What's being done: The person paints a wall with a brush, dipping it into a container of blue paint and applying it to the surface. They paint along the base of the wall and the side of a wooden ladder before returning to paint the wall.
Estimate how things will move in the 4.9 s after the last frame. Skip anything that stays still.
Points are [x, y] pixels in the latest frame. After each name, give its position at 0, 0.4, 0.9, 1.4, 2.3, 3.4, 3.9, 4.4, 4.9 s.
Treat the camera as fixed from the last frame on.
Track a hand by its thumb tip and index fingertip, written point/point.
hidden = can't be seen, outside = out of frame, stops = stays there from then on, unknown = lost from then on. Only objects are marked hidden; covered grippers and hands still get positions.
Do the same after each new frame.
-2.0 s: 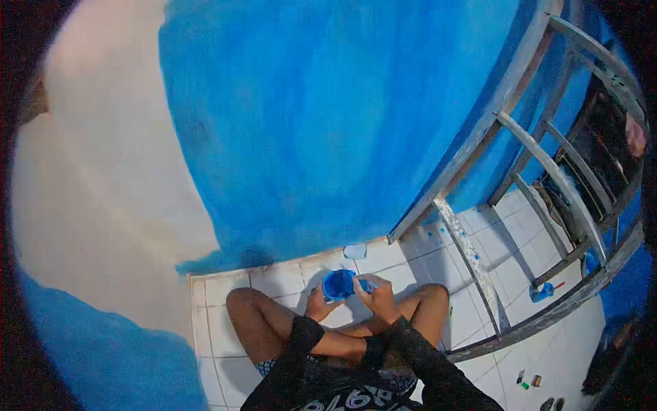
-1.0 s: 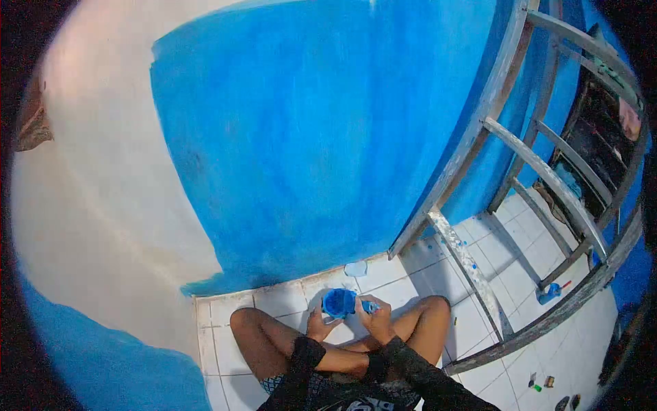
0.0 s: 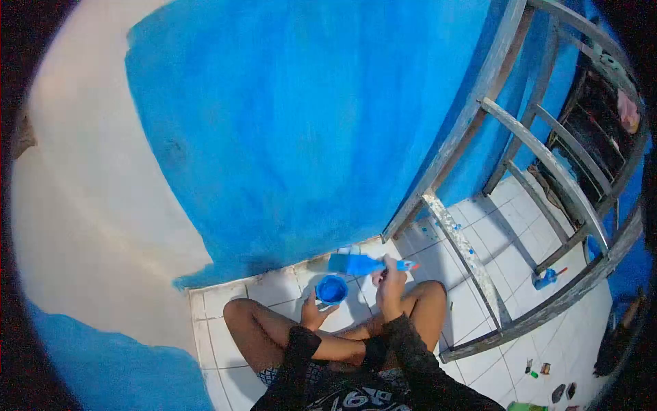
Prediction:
blue paintbrush: [368, 265] [434, 164] [450, 147] [481, 57] [478, 73] [491, 16] [447, 131] [455, 133] [414, 199]
right hand: [383, 259]/[377, 264] [459, 176]/[450, 168] [465, 143]/[455, 141] [491, 44]/[483, 48] [482, 59]/[475, 67] [496, 2]/[489, 11] [460, 127]/[452, 126] [464, 125]/[456, 128] [423, 198]/[418, 195]

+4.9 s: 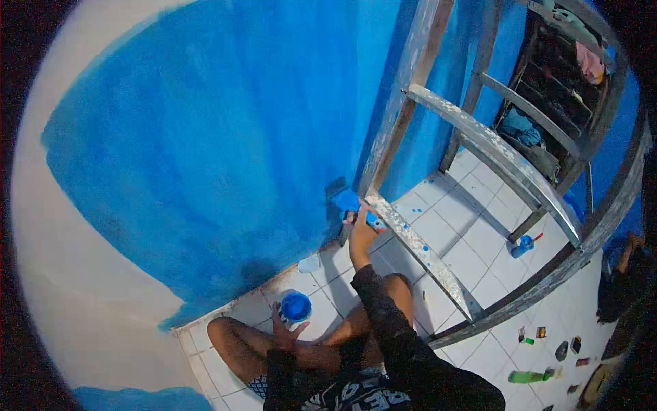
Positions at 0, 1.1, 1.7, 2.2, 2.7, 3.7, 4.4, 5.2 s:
blue paintbrush: [354, 207] [348, 223] [363, 180] [383, 116] outside [367, 177] outside [354, 119]
right hand: [362, 204]/[357, 201] [354, 220]/[352, 223] outside [393, 103]/[385, 110] outside [372, 170]/[370, 173] outside [358, 101]/[353, 108]

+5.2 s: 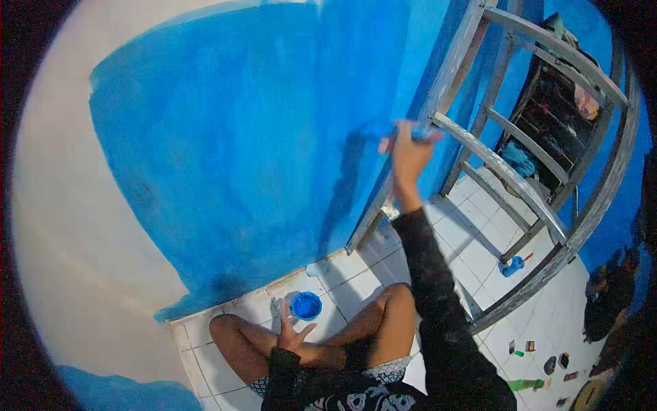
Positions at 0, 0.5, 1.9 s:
blue paintbrush: [398, 134] [401, 50] [348, 211]
right hand: [405, 120]/[398, 125] [417, 46]/[409, 45] [356, 218]/[359, 211]

